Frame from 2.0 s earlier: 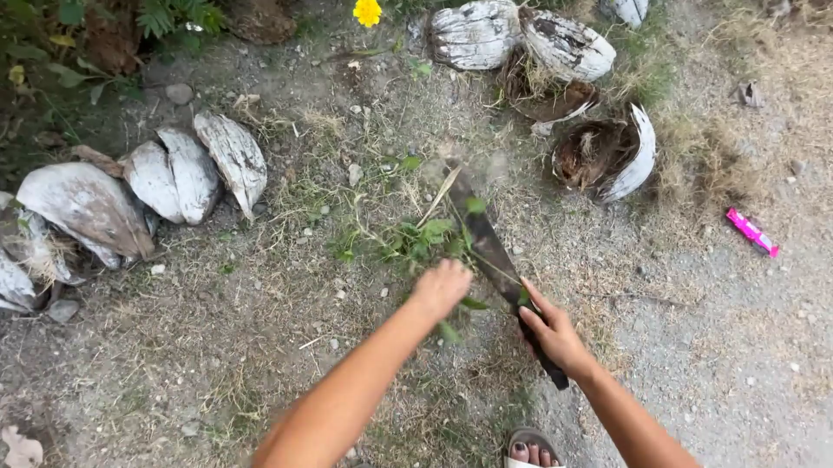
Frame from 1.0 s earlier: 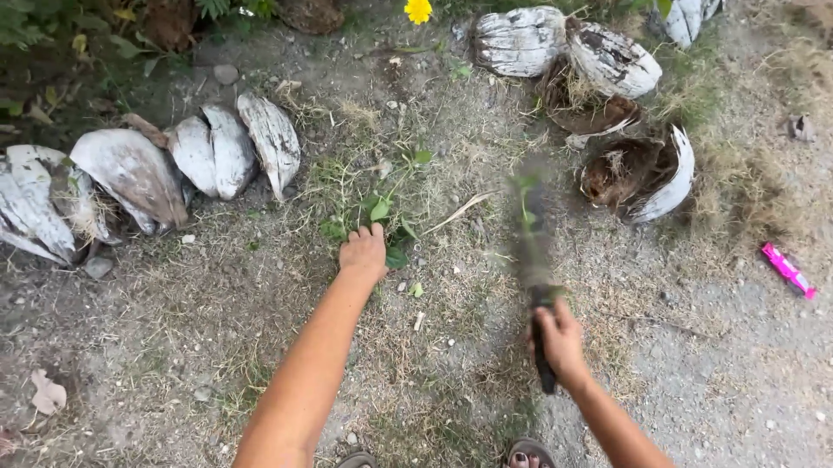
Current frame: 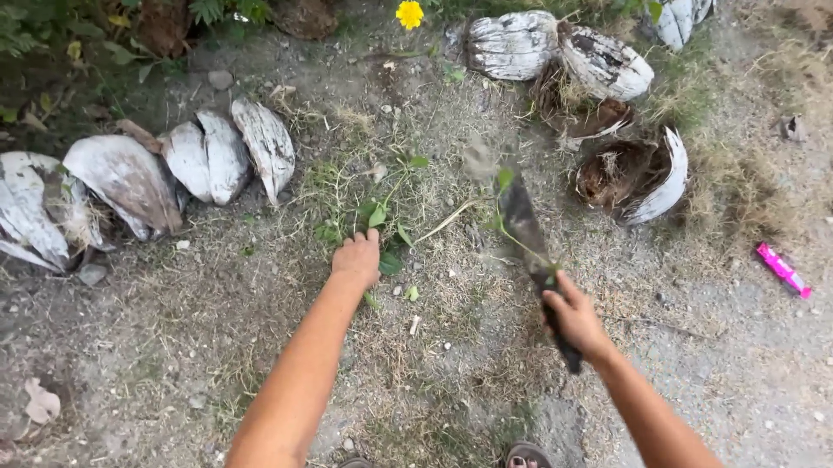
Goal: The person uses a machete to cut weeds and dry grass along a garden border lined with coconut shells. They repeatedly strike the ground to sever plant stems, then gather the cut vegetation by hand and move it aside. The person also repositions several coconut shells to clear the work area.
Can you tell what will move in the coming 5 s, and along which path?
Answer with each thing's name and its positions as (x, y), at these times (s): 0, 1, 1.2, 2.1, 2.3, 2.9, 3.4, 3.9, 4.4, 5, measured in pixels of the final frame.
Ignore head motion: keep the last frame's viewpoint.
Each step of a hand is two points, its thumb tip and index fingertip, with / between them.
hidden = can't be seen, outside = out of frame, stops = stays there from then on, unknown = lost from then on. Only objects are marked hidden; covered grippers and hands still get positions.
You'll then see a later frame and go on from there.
machete: (536, 263) (523, 245) (466, 249) (481, 261) (525, 237) (449, 308) (492, 306) (447, 234) (443, 239) (468, 196)
bunch of green leafy weeds: (371, 224) (370, 213) (367, 207) (378, 203) (375, 204) (377, 204) (378, 207) (297, 203) (328, 199) (330, 203)
leafy green sprig: (510, 227) (509, 209) (448, 243) (460, 229) (515, 225) (464, 269) (499, 250) (466, 176) (414, 229) (438, 188)
left hand: (379, 276)/(369, 244) (366, 251)/(366, 223) (357, 243)/(356, 218) (367, 241)/(375, 214) (360, 243)/(370, 216) (385, 252)/(399, 197) (380, 239)/(389, 230) (289, 223)/(295, 210) (321, 224)/(331, 207) (321, 232)/(331, 211)
right hand: (540, 294)/(550, 269) (524, 282)/(520, 270) (490, 297)/(482, 259) (503, 301)/(503, 273) (525, 277)/(533, 258) (466, 345)/(464, 305) (498, 352)/(495, 348) (457, 260)/(457, 235) (464, 276)/(460, 243) (471, 238)/(481, 210)

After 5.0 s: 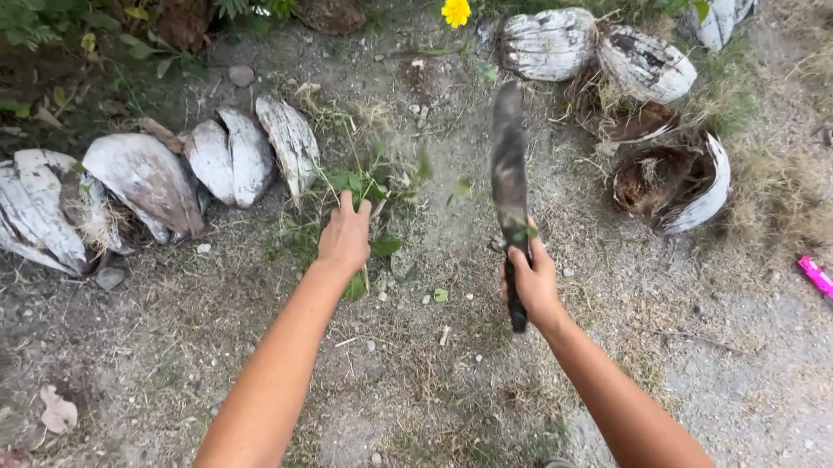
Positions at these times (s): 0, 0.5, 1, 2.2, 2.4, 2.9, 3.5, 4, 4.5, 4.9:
machete: (512, 208) (471, 238) (533, 290) (799, 258) (807, 244) (793, 224) (741, 223) (647, 152) (650, 162) (628, 185)
bunch of green leafy weeds: (357, 208) (359, 206) (366, 212) (527, 289) stops
leafy green sprig: (469, 195) (455, 189) (500, 295) (614, 313) stops
rounded fibrous coconut husk: (631, 120) (631, 120) (631, 120) (631, 120) (631, 120) (627, 117) (609, 85) (343, 123) (329, 115) (329, 115)
left hand: (353, 241)/(363, 219) (358, 241)/(368, 209) (381, 250)/(397, 208) (596, 142)/(594, 136) (642, 121)/(652, 93) (654, 139)/(666, 109) (612, 80)/(607, 69) (309, 52)/(298, 66) (395, 110)/(395, 57) (650, 82)/(683, 57)
right hand: (514, 252)/(524, 222) (487, 281)/(486, 259) (589, 353)/(571, 306) outside outside outside (803, 188)/(820, 183) (705, 109)/(722, 116) (706, 123)/(721, 124) (702, 160)/(697, 157)

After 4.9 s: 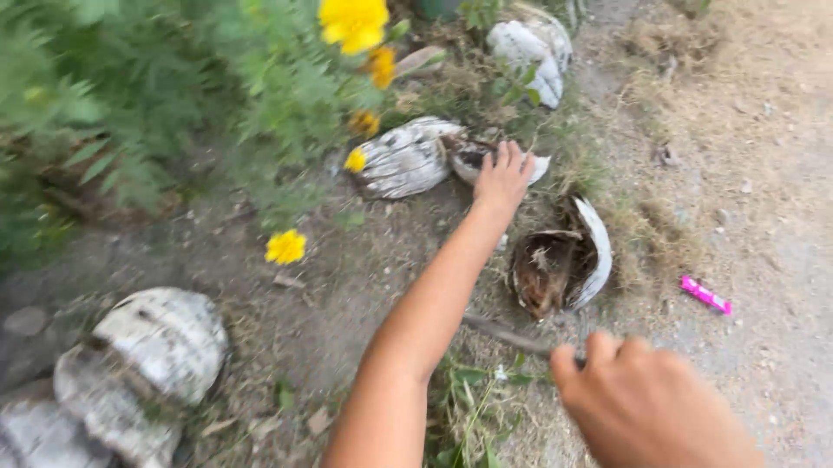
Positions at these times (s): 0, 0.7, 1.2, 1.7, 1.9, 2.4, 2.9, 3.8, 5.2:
machete: (527, 344) (511, 314) (518, 304) (547, 391) (556, 404) (513, 354) stops
dark-streaked white coconut husk: (495, 162) (466, 228) (250, 294) (241, 294) stops
cup-shaped coconut shell: (543, 269) (543, 269) (543, 269) (543, 269) (543, 269) (551, 264) (396, 267) (303, 260) (297, 263)
narrow curved coconut husk: (592, 254) (592, 254) (592, 254) (592, 254) (592, 254) (592, 254) (594, 244) (408, 213) (341, 239)
left hand: (508, 184)/(528, 155) (453, 227)/(468, 197) (184, 292)/(235, 254) (371, 292)/(392, 271) (487, 316)/(492, 308) (556, 317)/(566, 312) (365, 229)/(371, 227) (353, 301)/(330, 270) outside/(305, 453)
right hand: (593, 379)/(586, 368) (587, 335)/(579, 338) (553, 312)/(583, 321) outside/(583, 422) outside/(588, 425) (611, 382)/(614, 348) (584, 275)/(595, 271) (425, 239)/(430, 195) (426, 153)/(425, 150)

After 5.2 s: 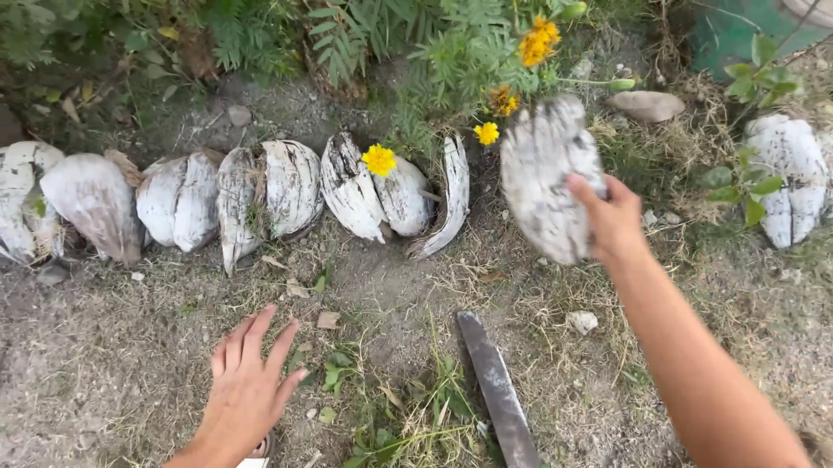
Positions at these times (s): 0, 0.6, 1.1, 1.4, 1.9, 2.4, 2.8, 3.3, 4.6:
machete: (500, 396) (508, 414) (569, 427) outside outside (734, 430) outside (736, 401) (821, 391)
broad ridged white coconut husk: (552, 178) (497, 171) stops
left hand: (307, 373)/(293, 323) (363, 363)/(374, 359) (624, 335)/(707, 334) (552, 301)/(644, 293) (672, 287)/(708, 257) (648, 298)/(705, 281) (715, 350)/(712, 345) (689, 287)/(716, 255) (706, 281)/(708, 285)
right hand: (570, 180)/(575, 179) outside/(530, 459) outside outside outside (723, 442)/(721, 443) (798, 457)/(765, 368) outside/(747, 441) (812, 439)/(797, 411)

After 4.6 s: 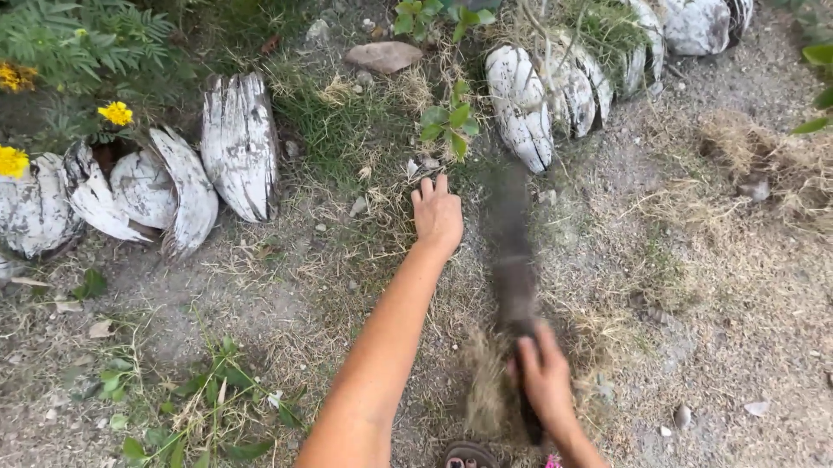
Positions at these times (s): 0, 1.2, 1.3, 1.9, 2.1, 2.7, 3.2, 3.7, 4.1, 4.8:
machete: (517, 299) (563, 304) (584, 294) (549, 281) (512, 304) (514, 293) (444, 338) (457, 337) (453, 346) (483, 325)
long strand of dry grass: hidden hidden hidden hidden hidden (413, 184) (384, 194) (375, 201) stops
left hand: (452, 218)/(454, 221) (392, 249)/(389, 255) (406, 244)/(389, 255) (467, 233)/(427, 209) (433, 227)/(432, 224) (389, 242)/(402, 242) (359, 250)/(365, 261) (420, 287)/(390, 222) (382, 255)/(383, 258) (378, 299)/(348, 247)
right hand: (525, 344)/(520, 322) (574, 349)/(582, 331) (587, 340)/(592, 328) (536, 325)/(526, 328) (527, 337)/(516, 342) (502, 331)/(492, 337) (457, 367)/(458, 377) (471, 372)/(468, 384) (466, 382)/(467, 391) (482, 358)/(477, 366)

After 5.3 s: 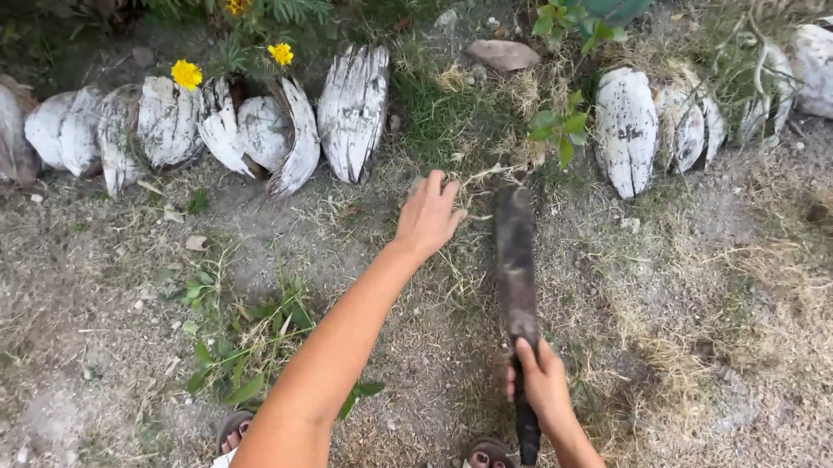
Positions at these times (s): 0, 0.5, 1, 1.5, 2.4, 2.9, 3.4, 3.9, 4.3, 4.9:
machete: (521, 319) (568, 226) (631, 211) (666, 222) (674, 231) (630, 211) (631, 186) (599, 228) (556, 217) (607, 176)
long strand of dry grass: (495, 173) (524, 174) (491, 188) (529, 176) (556, 137) (530, 146) (526, 145) (489, 162) (460, 167) (464, 128)
left hand: (464, 214)/(455, 191) (497, 218)/(502, 226) (344, 290)/(345, 297) (495, 172)/(479, 120) (536, 114)/(538, 107) (527, 126)/(525, 129) (538, 114)/(526, 110) (476, 125)/(487, 124) (429, 119)/(430, 146) (542, 135)/(543, 82)
right hand: (520, 347)/(513, 353) (571, 299)/(565, 294) (641, 245)/(643, 255) (692, 253)/(696, 267) (718, 279)/(719, 269) (634, 251)/(634, 260) (629, 219)/(628, 228) (597, 226)/(596, 235) (577, 243)/(564, 232) (611, 208)/(606, 219)

